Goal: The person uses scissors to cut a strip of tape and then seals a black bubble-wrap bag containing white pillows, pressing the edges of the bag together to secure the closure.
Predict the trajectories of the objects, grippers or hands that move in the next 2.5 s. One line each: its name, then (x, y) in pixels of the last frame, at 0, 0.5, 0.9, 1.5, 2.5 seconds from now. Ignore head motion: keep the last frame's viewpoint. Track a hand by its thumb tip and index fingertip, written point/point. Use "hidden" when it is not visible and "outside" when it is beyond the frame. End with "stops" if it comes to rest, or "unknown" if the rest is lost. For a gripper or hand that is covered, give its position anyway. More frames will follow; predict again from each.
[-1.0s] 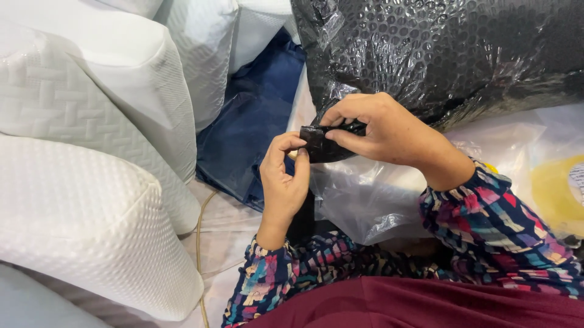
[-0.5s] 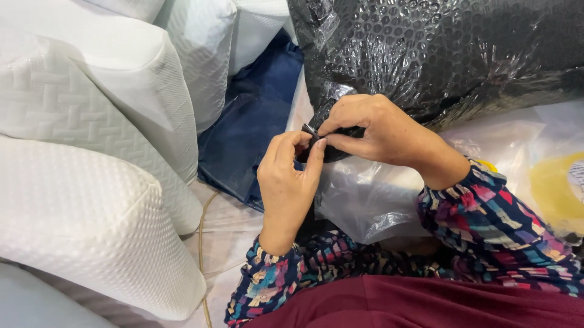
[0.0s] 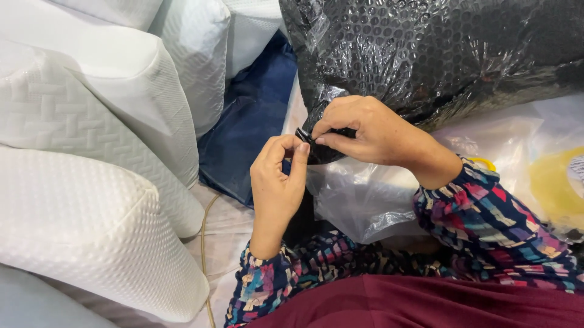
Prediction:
left hand: (304, 141)/(305, 148) (288, 151)/(283, 152) (314, 148)/(305, 148) (306, 147)/(307, 151) (308, 149)/(309, 156)

